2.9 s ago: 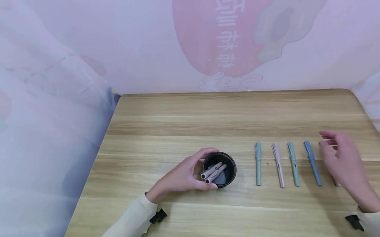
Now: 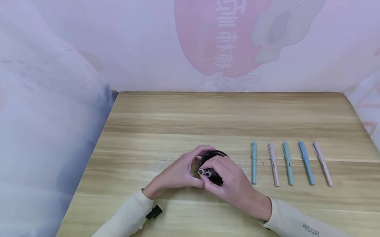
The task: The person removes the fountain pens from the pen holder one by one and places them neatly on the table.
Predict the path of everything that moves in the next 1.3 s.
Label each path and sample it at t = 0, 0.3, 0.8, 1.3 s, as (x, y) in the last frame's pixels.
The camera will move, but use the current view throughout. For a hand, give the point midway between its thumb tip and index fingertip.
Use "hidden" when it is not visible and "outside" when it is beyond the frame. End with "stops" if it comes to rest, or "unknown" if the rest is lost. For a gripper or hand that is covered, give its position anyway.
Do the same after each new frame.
pale pink fountain pen: (205, 172) (207, 172) (213, 169) (225, 160)
right hand: (196, 170) (198, 171) (207, 165) (227, 149)

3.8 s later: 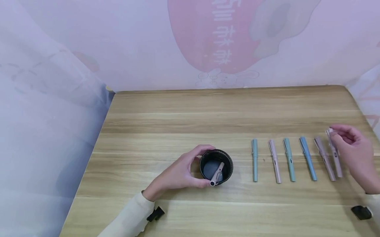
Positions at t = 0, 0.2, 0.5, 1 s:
right hand: (321, 130) (323, 133) (323, 136) (327, 136)

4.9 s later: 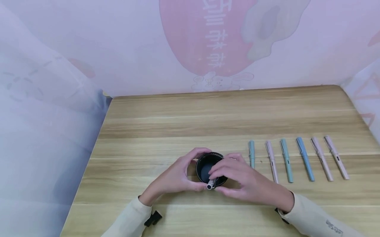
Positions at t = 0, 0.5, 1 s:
pale pink fountain pen: (213, 180) (216, 183) (221, 172)
right hand: (206, 184) (208, 186) (217, 176)

